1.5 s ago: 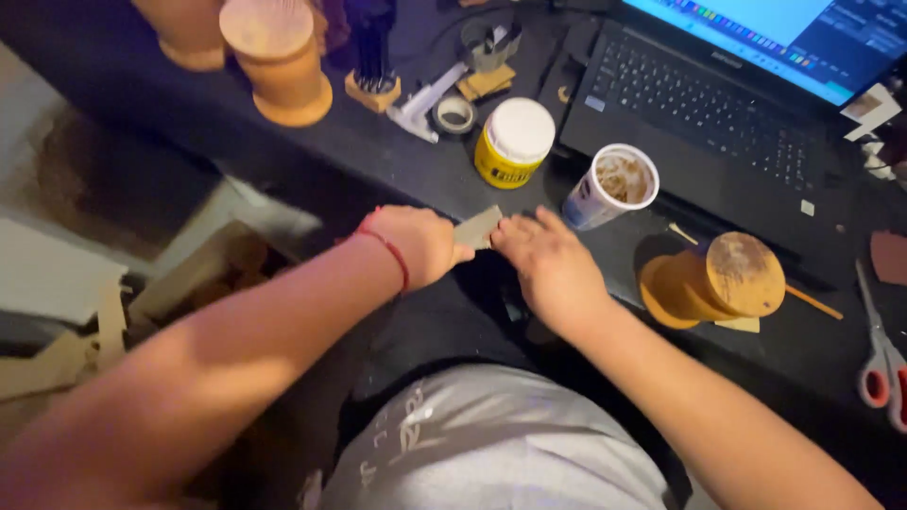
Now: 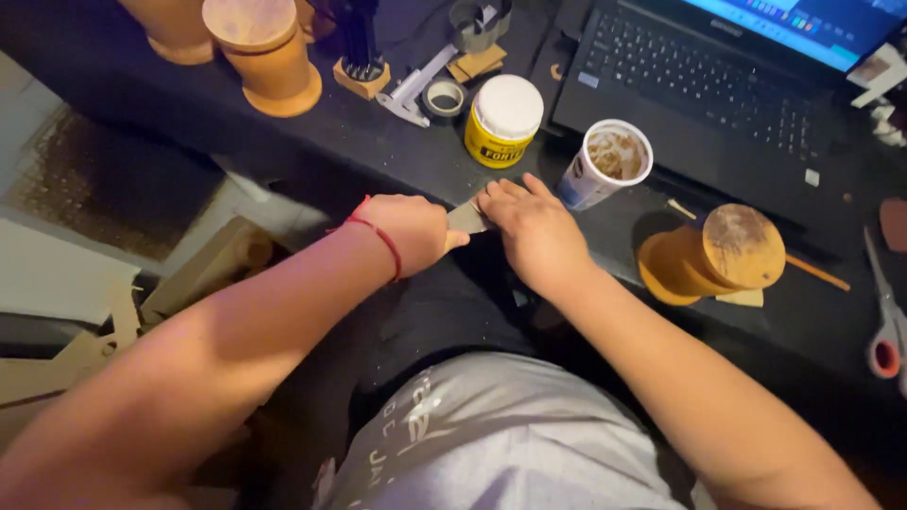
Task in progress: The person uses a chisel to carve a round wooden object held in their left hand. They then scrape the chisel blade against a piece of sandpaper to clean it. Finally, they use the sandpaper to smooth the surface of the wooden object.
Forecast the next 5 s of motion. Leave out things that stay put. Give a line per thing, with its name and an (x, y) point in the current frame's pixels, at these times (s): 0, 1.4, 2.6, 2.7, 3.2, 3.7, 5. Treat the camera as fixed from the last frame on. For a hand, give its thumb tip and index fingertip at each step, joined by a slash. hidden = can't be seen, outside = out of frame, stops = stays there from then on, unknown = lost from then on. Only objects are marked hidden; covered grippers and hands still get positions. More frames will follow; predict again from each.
putty knife with yellow handle: (461, 218) (563, 377) (632, 448) (634, 447) (631, 461) (627, 426) (634, 431)
small folded reddish-brown sandpaper: hidden (627, 354) (686, 440) (682, 441) (675, 462) (722, 442) (722, 439)
left hand: (465, 235)/(425, 235) (549, 406)/(579, 414) (627, 468)/(587, 482) (631, 468)/(601, 487) (626, 475)/(606, 502) (611, 445)/(603, 487) (624, 447)/(589, 485)
right hand: (499, 223)/(482, 202) (629, 370)/(630, 341) (708, 435)/(698, 466) (704, 427)/(684, 454) (702, 444)/(682, 483) (736, 442)/(694, 420) (683, 462)/(708, 426)

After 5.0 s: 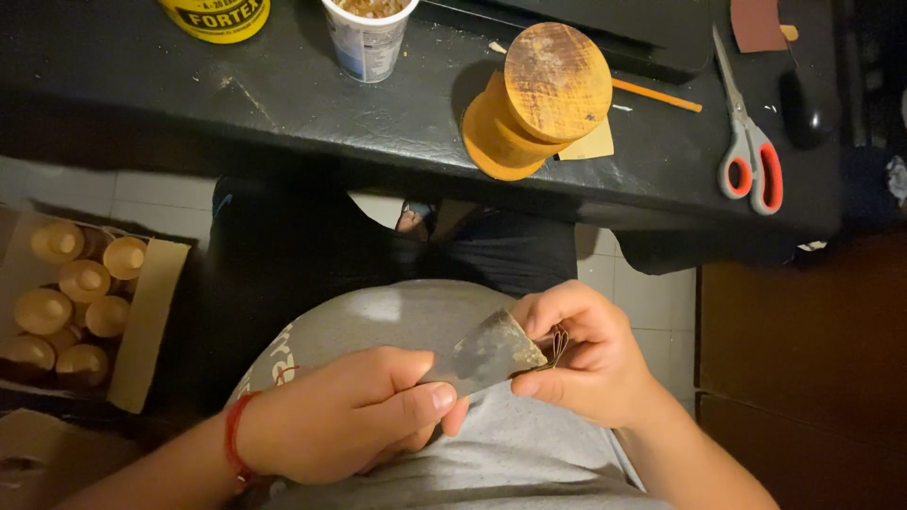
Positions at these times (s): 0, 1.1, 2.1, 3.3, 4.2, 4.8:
putty knife with yellow handle: (465, 364) (440, 284) (222, 287) (202, 307) (199, 301) (196, 291)
left hand: (452, 390)/(419, 445) (434, 305)/(457, 351) outside (12, 337)/outside (53, 325)/(5, 360) outside
right hand: (516, 387)/(540, 336) (810, 157)/(824, 142) (272, 372)/(258, 303) (305, 326)/(242, 282) (264, 328)/(230, 282) (254, 334)/(219, 272)

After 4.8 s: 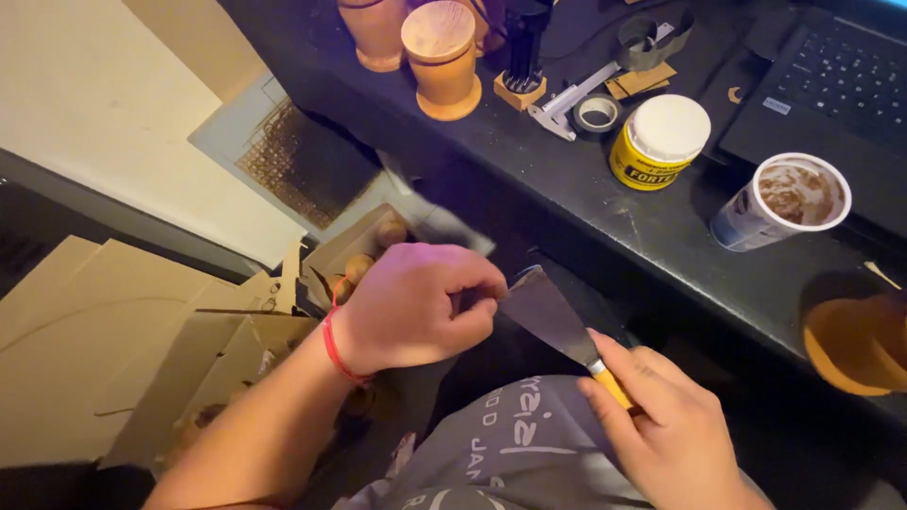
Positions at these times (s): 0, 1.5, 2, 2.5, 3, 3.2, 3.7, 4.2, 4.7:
putty knife with yellow handle: (570, 337) (617, 317) (613, 325) (615, 323) (587, 354) (582, 359) (575, 364) (573, 372) (592, 363)
left hand: (485, 302)/(495, 304) (530, 285)/(555, 282) (521, 285)/(539, 286) (511, 289)/(536, 298) (519, 285)/(541, 286) (511, 285)/(535, 279) (522, 289)/(520, 305) (513, 307)/(520, 311) (536, 293)/(550, 302)
right hand: (588, 386)/(591, 334) (615, 368)/(635, 318) (609, 364)/(623, 320) (610, 368)/(630, 322) (603, 381)/(571, 342) (605, 383)/(556, 357) (593, 393)/(552, 356) (587, 405)/(548, 357) (611, 393)/(565, 356)

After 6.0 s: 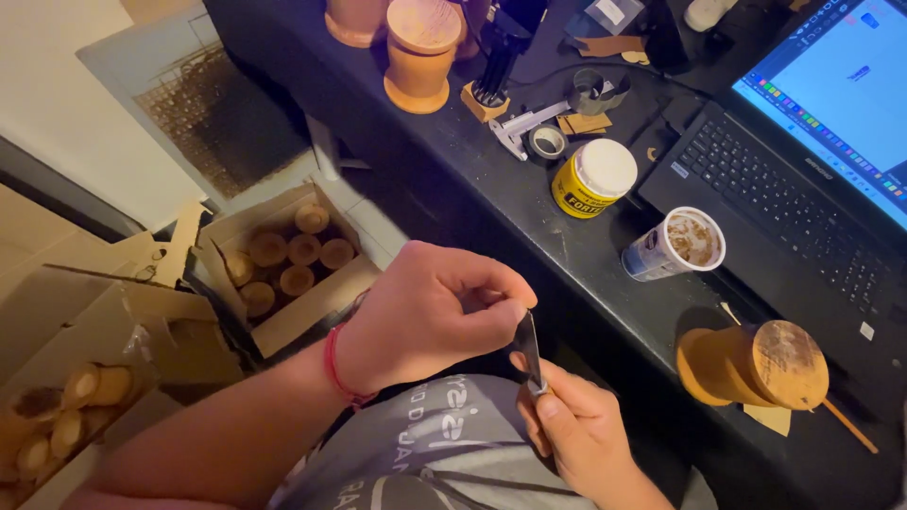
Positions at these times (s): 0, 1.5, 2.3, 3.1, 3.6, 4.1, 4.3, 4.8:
putty knife with yellow handle: (533, 366) (534, 374) (515, 376) (525, 385) (531, 390) (555, 392) (558, 383) (552, 390)
left hand: (508, 308)/(517, 329) (498, 306)/(519, 320) (477, 315)/(493, 332) (474, 322)/(483, 339) (463, 325)/(472, 336) (431, 250)/(449, 244) (458, 285)/(459, 266) (521, 339)/(512, 357)
right hand: (544, 398)/(513, 355) (551, 397)/(503, 369) (531, 407)/(494, 369) (545, 411)/(500, 385) (555, 422)/(503, 391) (581, 408)/(526, 402) (576, 402)/(529, 399) (572, 404)/(522, 400)

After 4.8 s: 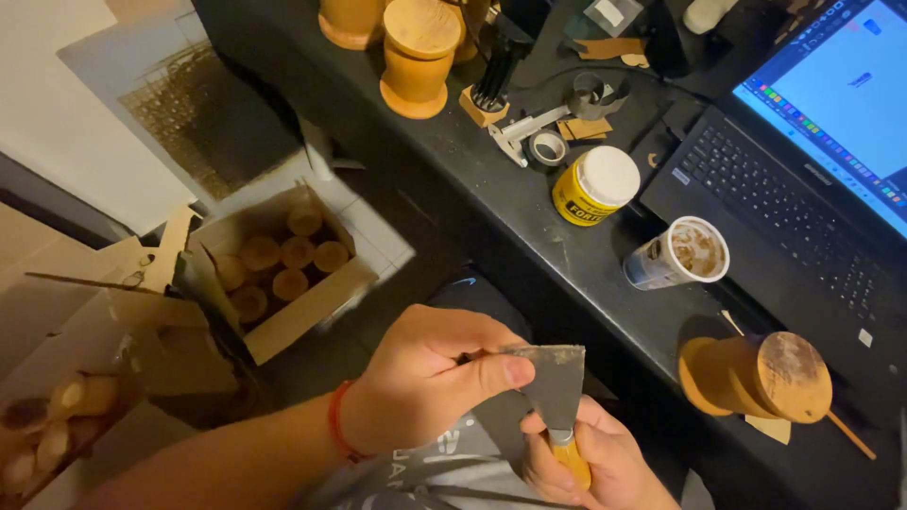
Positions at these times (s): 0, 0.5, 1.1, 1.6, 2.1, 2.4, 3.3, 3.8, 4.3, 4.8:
putty knife with yellow handle: (558, 411) (553, 406) (547, 404) (544, 410) (537, 415) (530, 421) (522, 434) stops
left hand: (529, 365)/(520, 383) (539, 364)/(550, 352) (462, 386)/(432, 391) (458, 390)/(445, 393) (452, 399)/(495, 371) (440, 409)/(432, 384) (432, 378)/(422, 385) (429, 402)/(412, 393) (429, 389)/(465, 403) (424, 389)/(431, 389)
right hand: (578, 425)/(528, 421) (568, 446)/(560, 407) (570, 430)/(571, 386) (566, 436)/(563, 389) (555, 439)/(550, 396) (547, 444)/(541, 400) (538, 455)/(532, 414) stops

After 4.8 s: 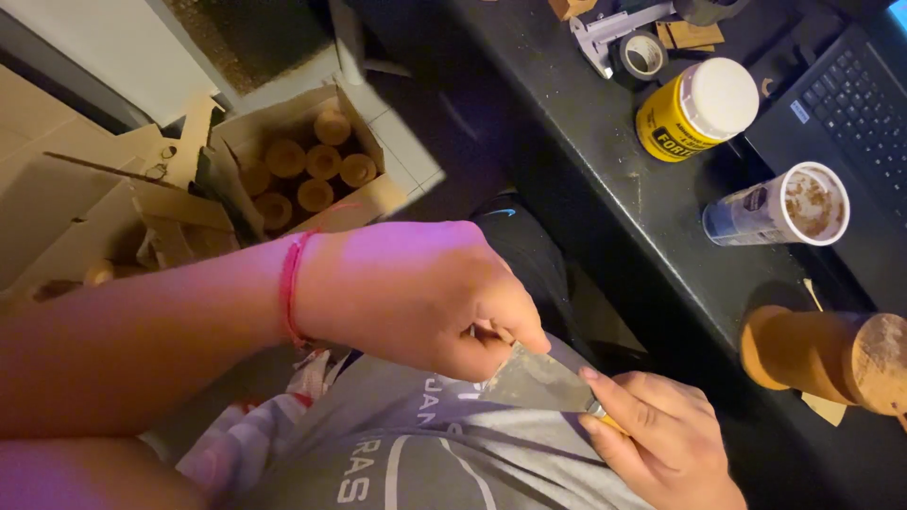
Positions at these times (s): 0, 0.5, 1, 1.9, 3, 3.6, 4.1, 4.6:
putty knife with yellow handle: (567, 392) (557, 415) (592, 403) (755, 499) outside (755, 474) (798, 485) (898, 469)
left hand: (483, 335)/(492, 336) (489, 367)/(488, 391) (414, 159)/(383, 172) (420, 280)/(410, 243) (558, 283)/(548, 288) (582, 368)/(590, 361) (817, 341)/(831, 311) (893, 432)/outside
right hand: (584, 416)/(587, 371) (575, 438)/(571, 389) (607, 434)/(600, 389) (716, 485)/(642, 439) outside outside/(699, 470) outside/(748, 496) (906, 499)/outside

